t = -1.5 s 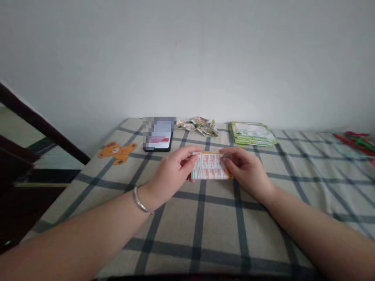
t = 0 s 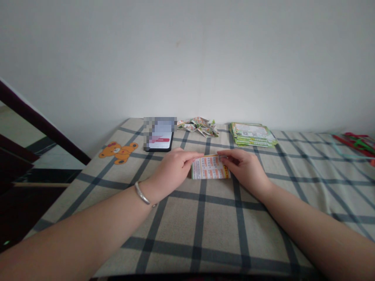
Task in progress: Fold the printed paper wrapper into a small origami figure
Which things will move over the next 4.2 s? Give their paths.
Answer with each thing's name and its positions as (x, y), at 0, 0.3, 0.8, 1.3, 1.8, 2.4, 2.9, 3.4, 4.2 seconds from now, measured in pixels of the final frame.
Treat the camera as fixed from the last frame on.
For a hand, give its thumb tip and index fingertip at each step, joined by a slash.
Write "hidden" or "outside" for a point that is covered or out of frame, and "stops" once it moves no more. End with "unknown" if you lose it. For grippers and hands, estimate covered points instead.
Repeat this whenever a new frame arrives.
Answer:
left hand: (195, 158)/(203, 155) (194, 161)/(203, 158) (196, 162)/(203, 161) (192, 175)/(201, 173) (188, 179)/(202, 174) (189, 187)/(205, 179) (191, 188)/(203, 185) (191, 189)/(199, 188) (189, 183)/(201, 187)
right hand: (223, 160)/(216, 155) (222, 160)/(214, 157) (219, 160)/(211, 158) (219, 159)/(211, 158) (218, 174)/(212, 173) (215, 182)/(207, 182) (215, 183)/(209, 183) stops

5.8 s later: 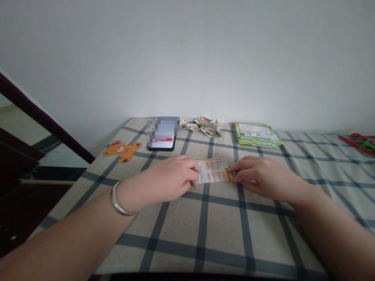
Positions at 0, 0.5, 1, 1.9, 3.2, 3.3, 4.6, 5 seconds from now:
left hand: (189, 179)/(196, 189) (197, 181)/(197, 179) (199, 181)/(199, 176) (203, 180)/(201, 178) (202, 184)/(209, 180) (202, 184)/(210, 180) (200, 180)/(208, 177) (198, 177)/(205, 171)
right hand: (242, 180)/(232, 184) (232, 179)/(223, 178) (233, 177)/(225, 177) (224, 179)/(223, 182) (233, 189)/(225, 193) (234, 188)/(229, 191) (222, 181)/(213, 178) (221, 181)/(212, 176)

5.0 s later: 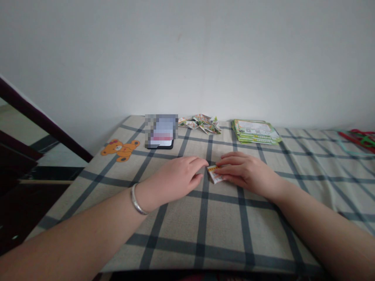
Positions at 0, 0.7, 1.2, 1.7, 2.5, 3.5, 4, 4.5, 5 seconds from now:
printed paper wrapper: (215, 173) (216, 173) (217, 172) (218, 171) (217, 169) (216, 165) stops
left hand: (200, 175)/(207, 168) (202, 179)/(211, 175) (203, 180)/(212, 176) (204, 180)/(212, 176) (204, 182)/(212, 176) stops
right hand: (223, 178)/(214, 174) (222, 179)/(213, 175) (228, 177)/(223, 175) (228, 174)/(221, 172) (227, 168)/(219, 167) (223, 179)/(216, 181) (222, 180)/(218, 182) stops

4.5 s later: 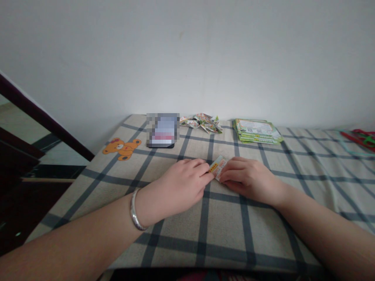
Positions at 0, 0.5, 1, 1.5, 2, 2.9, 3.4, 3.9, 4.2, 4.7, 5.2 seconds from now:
left hand: (205, 186)/(212, 178) (206, 186)/(212, 178) (206, 186)/(216, 176) (205, 185)/(217, 176) (206, 185)/(217, 175) (209, 178)/(211, 176) (213, 171)/(213, 173) (212, 170)/(217, 173) (214, 170)/(221, 172) (216, 174)/(224, 175) (214, 169)/(216, 170)
right hand: (224, 181)/(221, 184) (226, 183)/(222, 186) (234, 177)/(226, 181) (239, 172)/(232, 173) unknown

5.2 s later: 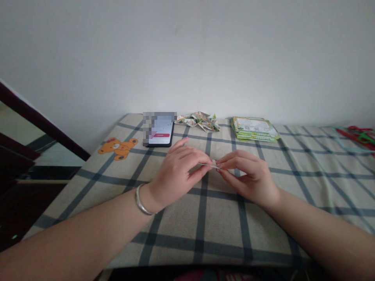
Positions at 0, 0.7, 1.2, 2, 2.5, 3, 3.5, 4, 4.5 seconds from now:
left hand: (210, 166)/(211, 167) (209, 166)/(214, 160) (210, 168)/(212, 163) (211, 168)/(212, 164) (210, 165)/(212, 165) (208, 162)/(209, 164) (207, 162)/(207, 163) (204, 160)/(206, 161) (206, 165)/(205, 168)
right hand: (221, 172)/(220, 173) (223, 168)/(227, 171) (223, 168)/(224, 169) (219, 166)/(221, 168) (221, 165)/(223, 167) (220, 163)/(221, 163) (220, 163)/(221, 164) (221, 164)/(221, 164) (221, 169)/(218, 170)

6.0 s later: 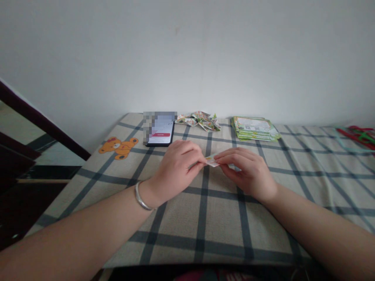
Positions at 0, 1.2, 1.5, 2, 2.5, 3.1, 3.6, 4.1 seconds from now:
left hand: (204, 161)/(204, 165) (200, 169)/(206, 167) (202, 175)/(209, 172) (201, 174)/(204, 176) (201, 171)/(205, 157) (207, 170)/(210, 163) (206, 171)/(210, 171) (204, 168)/(205, 165)
right hand: (222, 167)/(216, 165) (220, 169)/(216, 170) (219, 172)/(211, 172) (226, 170)/(220, 172) (224, 166)/(223, 154) (223, 162)/(218, 156) (227, 164)/(223, 165) (224, 169)/(216, 167)

